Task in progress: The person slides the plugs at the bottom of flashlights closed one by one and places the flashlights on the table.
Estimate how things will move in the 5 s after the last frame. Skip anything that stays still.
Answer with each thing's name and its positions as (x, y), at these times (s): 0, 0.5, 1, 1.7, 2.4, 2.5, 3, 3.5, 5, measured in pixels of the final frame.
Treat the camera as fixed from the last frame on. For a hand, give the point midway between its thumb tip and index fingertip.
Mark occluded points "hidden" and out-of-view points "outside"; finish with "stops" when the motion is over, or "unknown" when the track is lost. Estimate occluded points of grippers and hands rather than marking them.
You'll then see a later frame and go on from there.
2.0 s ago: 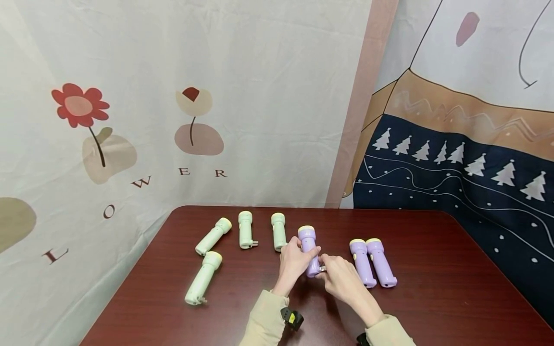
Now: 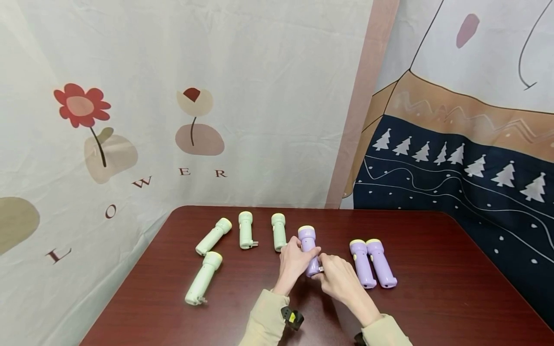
purple flashlight: (310, 251) (310, 251) (310, 252) (310, 252) (314, 253) (316, 254) (330, 261) (341, 265) (341, 264)
left hand: (303, 250) (303, 251) (303, 252) (303, 251) (308, 252) (310, 252) (323, 255) (336, 258) (333, 261)
right hand: (310, 272) (309, 273) (308, 273) (308, 273) (312, 272) (315, 271) (368, 251) (374, 256) (374, 260)

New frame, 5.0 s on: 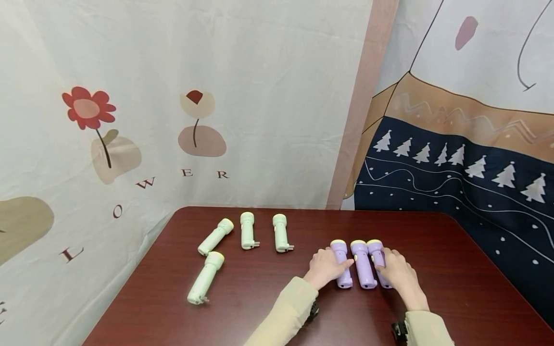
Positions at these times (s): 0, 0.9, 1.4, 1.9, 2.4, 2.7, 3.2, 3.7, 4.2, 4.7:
light green flashlight: (280, 234) (280, 234) (281, 233) (281, 233) (280, 236) (281, 237) (286, 240) (294, 242) (302, 243) (308, 244)
left hand: (334, 261) (282, 248) (272, 232) (277, 237) (275, 240) (275, 242) (280, 244) (287, 243) (295, 245) (300, 246)
right hand: (374, 260) (375, 260) (375, 260) (374, 258) (365, 254) (357, 252) (344, 250) (330, 252) (315, 256) (309, 259)

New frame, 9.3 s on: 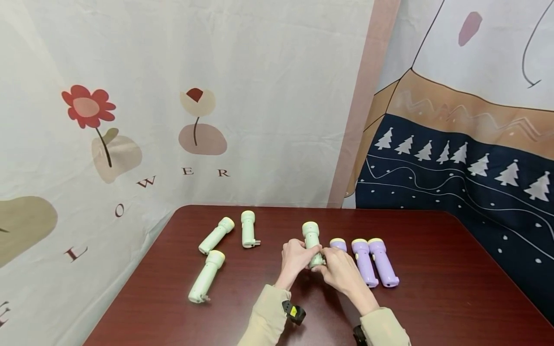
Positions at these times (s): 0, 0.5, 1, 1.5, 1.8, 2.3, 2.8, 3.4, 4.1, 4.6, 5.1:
light green flashlight: (313, 245) (313, 246) (313, 247) (313, 246) (312, 247) (312, 253) (319, 263) (326, 263) stops
left hand: (308, 251) (308, 253) (308, 253) (307, 253) (307, 253) (307, 258) (314, 266) (321, 267) (317, 270) (291, 247) (245, 223)
right hand: (309, 265) (308, 265) (308, 266) (307, 265) (306, 265) (315, 265) (328, 270) (327, 267) (313, 269) stops

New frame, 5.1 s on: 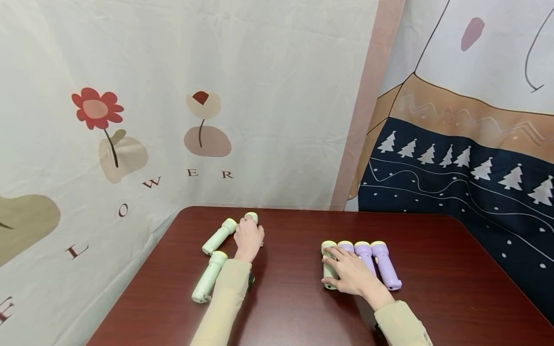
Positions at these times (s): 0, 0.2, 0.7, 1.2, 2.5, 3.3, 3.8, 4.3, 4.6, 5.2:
light green flashlight: (251, 231) (252, 231) (252, 231) (252, 233) (275, 243) (298, 248) (305, 248) stops
left hand: (248, 224) (243, 226) (246, 235) (246, 235) (269, 245) (291, 249) (298, 250) stops
right hand: (316, 272) (316, 272) (316, 272) (316, 272) (317, 271) (310, 263) stops

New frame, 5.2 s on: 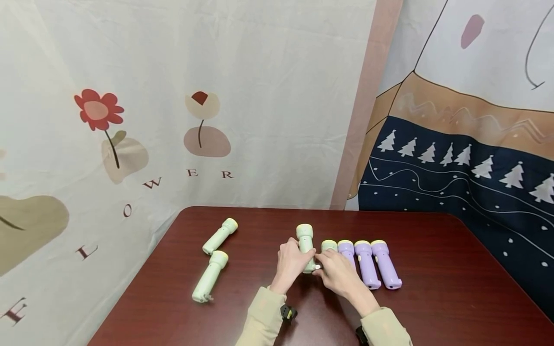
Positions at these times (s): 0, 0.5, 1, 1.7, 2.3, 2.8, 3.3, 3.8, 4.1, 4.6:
light green flashlight: (306, 249) (306, 248) (307, 248) (307, 248) (307, 247) (307, 248) (308, 249) (308, 254) (309, 258) (312, 261)
left hand: (300, 251) (300, 249) (300, 250) (300, 249) (301, 250) (301, 250) (301, 251) (301, 256) (304, 260) (307, 261)

